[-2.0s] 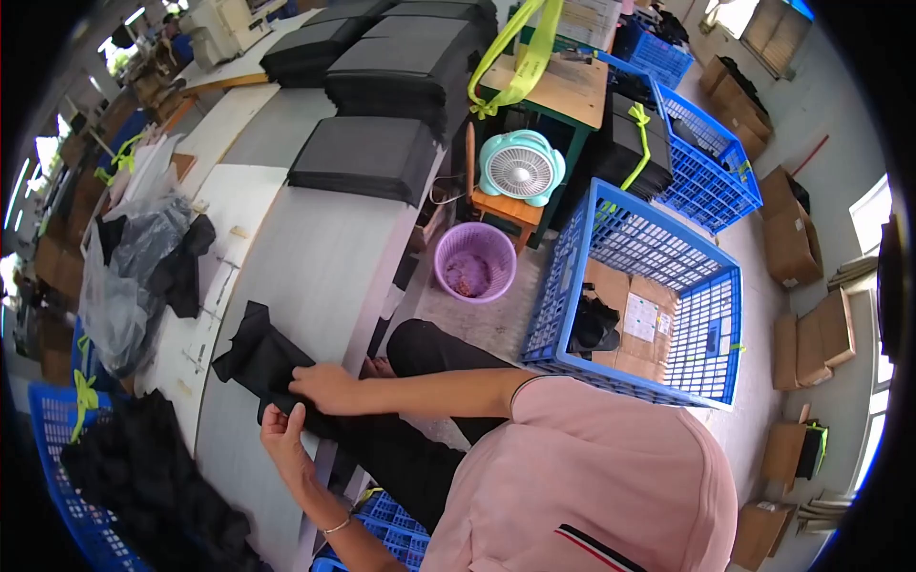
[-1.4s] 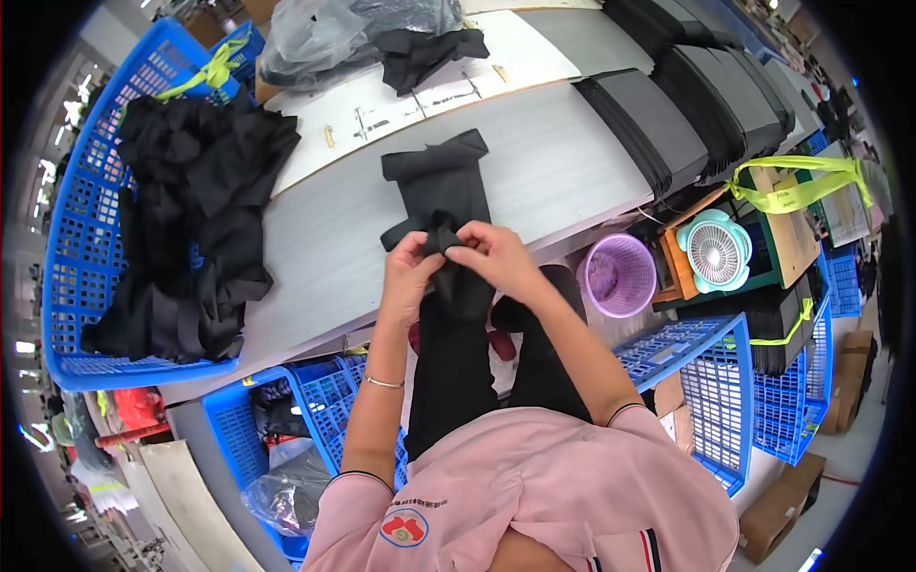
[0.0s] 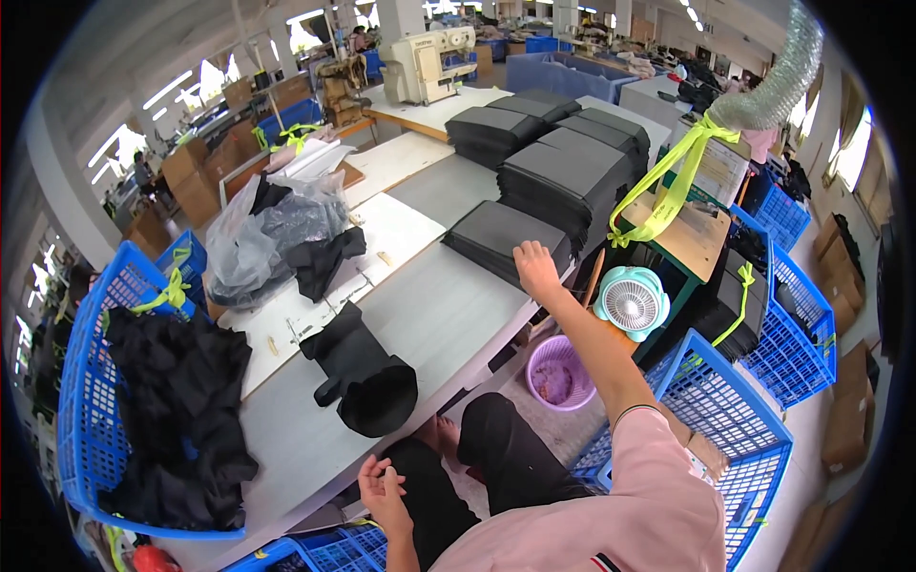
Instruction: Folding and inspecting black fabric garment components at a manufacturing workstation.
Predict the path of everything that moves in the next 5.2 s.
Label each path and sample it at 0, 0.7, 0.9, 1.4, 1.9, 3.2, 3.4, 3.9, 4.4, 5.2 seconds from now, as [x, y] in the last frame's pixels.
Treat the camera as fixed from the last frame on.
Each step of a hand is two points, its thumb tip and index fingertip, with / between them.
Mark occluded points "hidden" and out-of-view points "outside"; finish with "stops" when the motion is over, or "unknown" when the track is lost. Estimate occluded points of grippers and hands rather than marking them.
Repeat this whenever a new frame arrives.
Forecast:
black fabric sleeve with loop: [359, 372] [359, 372] [359, 372] [359, 372] [357, 365] [427, 384] [428, 384] [428, 386] [402, 386] [404, 385]
stiff dark gray insert panel: [508, 233] [455, 406] [464, 442] [440, 451] [435, 440] hidden hidden hidden hidden hidden
left hand: [390, 469]/[375, 457] [451, 435]/[492, 420] [438, 445]/[481, 407] [458, 454]/[456, 435] [371, 424]/[365, 396] [422, 458]/[415, 429] [426, 459]/[416, 431] [427, 464]/[412, 437] [389, 461]/[375, 442] [430, 466]/[431, 457]
right hand: [522, 262]/[520, 258] [491, 464]/[479, 447] [498, 480]/[487, 466] [469, 481]/[465, 457] [451, 448]/[443, 416] [449, 400]/[433, 392] [451, 400]/[433, 393] [445, 399]/[427, 393] [406, 419]/[401, 402] [420, 460]/[405, 444]

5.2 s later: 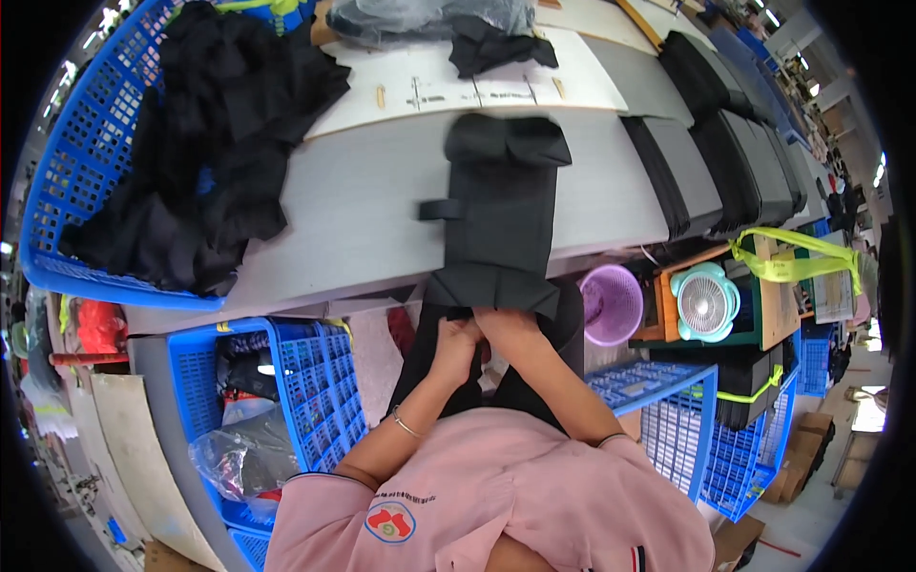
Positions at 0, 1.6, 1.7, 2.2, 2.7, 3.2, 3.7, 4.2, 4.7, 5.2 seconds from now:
black fabric sleeve with loop: [498, 217] [565, 367] [581, 376] [671, 435] [597, 428] [597, 428] [597, 428] [602, 435] [636, 425] [636, 425]
large blue crate with cardboard liner: [655, 422] [655, 422] [655, 422] [655, 422] [680, 465] [682, 455] [705, 445] [694, 438] [688, 439] [681, 433]
left hand: [483, 319]/[489, 310] [544, 358]/[544, 334] [551, 365]/[550, 339] unknown
right hand: [474, 306]/[468, 280] [618, 384]/[606, 381] [633, 394]/[620, 392] [689, 455]/[686, 464] [573, 450]/[573, 451] [557, 443]/[559, 440] [561, 438]/[567, 440] [590, 448]/[593, 455] [618, 458]/[618, 461] [552, 404]/[563, 395]

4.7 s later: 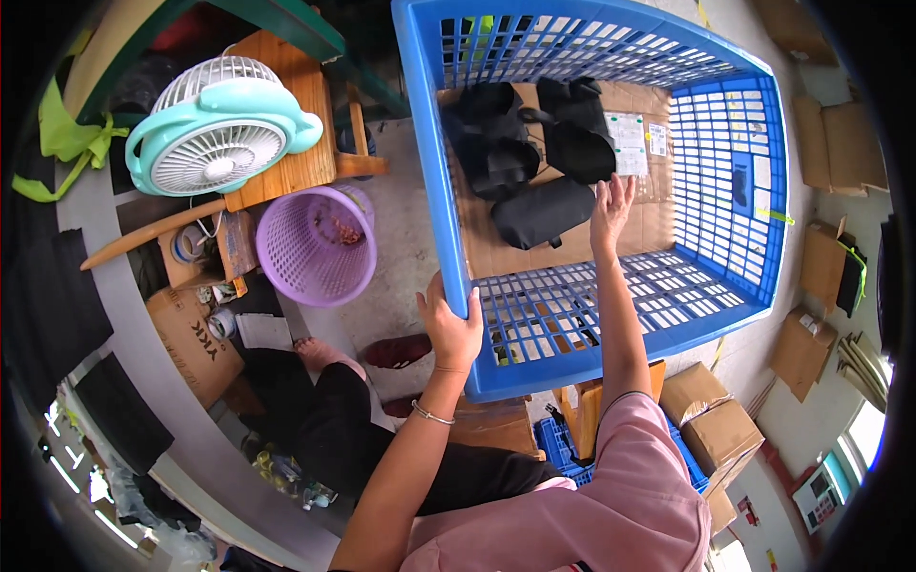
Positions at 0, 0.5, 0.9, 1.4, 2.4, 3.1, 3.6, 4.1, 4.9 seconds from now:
large blue crate with cardboard liner: [594, 186] [583, 183] [578, 187] [619, 223] outside stops
black fabric sleeve with loop: [544, 212] [544, 212] [549, 208] [556, 264] [501, 360] [535, 243] hidden hidden hidden
left hand: [472, 293]/[447, 272] [474, 300]/[448, 276] [478, 299]/[451, 274] [487, 284]/[435, 261] [469, 454]/[464, 432] [358, 518]/[344, 499] [307, 553]/[300, 547] [270, 548]/[259, 568] outside
right hand: [601, 186]/[609, 179] [495, 245]/[485, 222] [534, 251]/[532, 246] [576, 293]/[582, 286] [581, 427]/[578, 399] [592, 232]/[610, 208] [478, 304]/[464, 283] [380, 434]/[345, 436] [309, 554]/[296, 567]

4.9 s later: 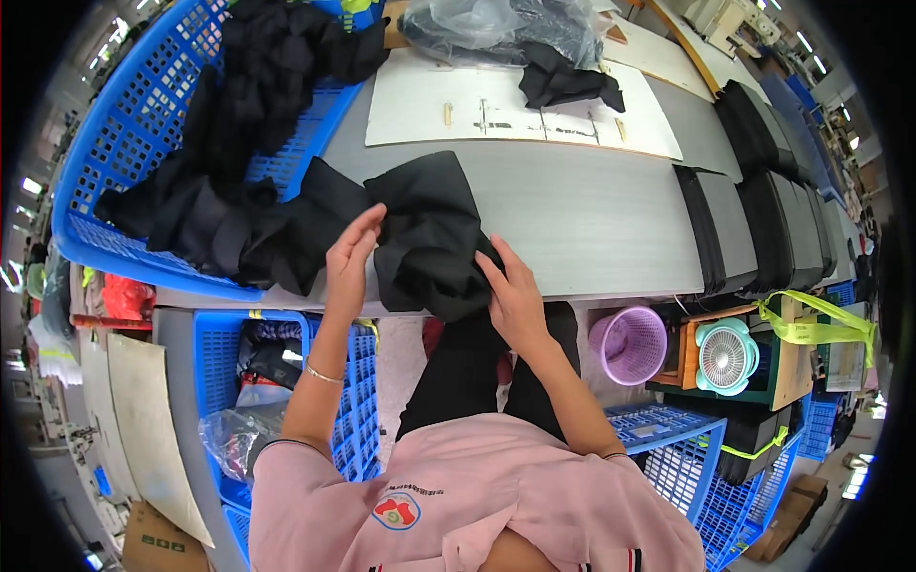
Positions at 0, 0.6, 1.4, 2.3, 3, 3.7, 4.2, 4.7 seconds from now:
black fabric sleeve with loop: [429, 236] [433, 244] [496, 267] [541, 279] [499, 411] [578, 373] [457, 385] [513, 442]
crumpled black fabric sleeve: [318, 222] [318, 222] [318, 222] [411, 234] [382, 209] stops
left hand: [385, 246]/[386, 215] [539, 340]/[541, 332] [551, 347]/[549, 341] [514, 224]/[517, 228] [579, 311]/[575, 307] [582, 401]/[599, 407] [508, 403]/[517, 395] [527, 332]/[525, 301]
right hand: [497, 289]/[483, 254] [477, 278]/[491, 247] [471, 318]/[462, 301] [532, 261]/[530, 238] [588, 300]/[593, 278] [788, 294]/[785, 298] [552, 347]/[541, 338] [582, 382]/[563, 374]

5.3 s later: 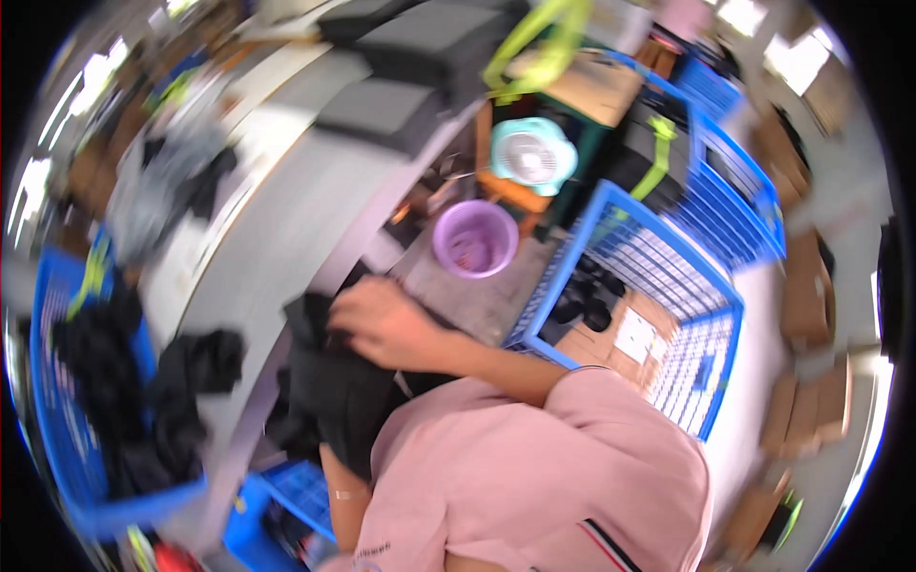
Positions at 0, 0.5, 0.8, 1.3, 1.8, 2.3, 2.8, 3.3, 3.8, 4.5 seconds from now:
black fabric sleeve with loop: [341, 386] [294, 347] [264, 251] [264, 245] [269, 237] [243, 241] [228, 258] [255, 258] [246, 263] [246, 263]
stiff dark gray insert panel: hidden [380, 108] [380, 108] [380, 108] [380, 108] [380, 108] [380, 108] [380, 108] [374, 104] [336, 255]
left hand: [339, 366]/[336, 342] [305, 298]/[308, 281] [306, 327]/[303, 312] [250, 290]/[260, 279] [294, 265]/[287, 260] [252, 293]/[238, 290] [243, 316]/[207, 296] [258, 277]/[251, 270] [250, 305]/[231, 300] [353, 293]/[394, 279]
right hand: [355, 343]/[341, 324] [325, 293]/[339, 289] [298, 181]/[296, 166] [298, 271]/[302, 262] [305, 275]/[301, 266] [301, 232]/[293, 223] [299, 252]/[289, 237] [308, 252]/[308, 241] [398, 122]/[402, 107] [367, 304]/[366, 294]

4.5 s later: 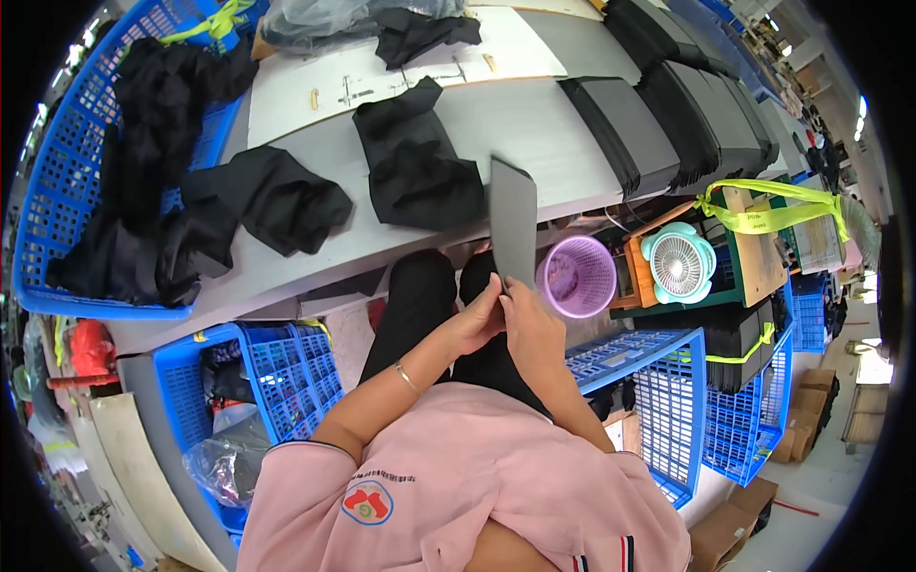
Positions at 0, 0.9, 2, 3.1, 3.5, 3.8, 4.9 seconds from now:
black fabric sleeve with loop: [415, 157] [415, 157] [514, 200] [485, 207] [469, 187] [472, 185] [453, 228]
stiff dark gray insert panel: [512, 229] [460, 262] hidden hidden hidden hidden hidden
left hand: [494, 272]/[527, 281] [423, 223]/[411, 208] [478, 312]/[467, 246] [466, 288]/[457, 223] [419, 266]/[409, 236] [432, 262]/[441, 248] [396, 302]/[395, 290]
right hand: [509, 300]/[512, 289] [496, 308]/[499, 272] [535, 220]/[515, 200] [513, 234]/[491, 215] [455, 246]/[460, 214] [442, 255]/[442, 236] [432, 316]/[438, 303]

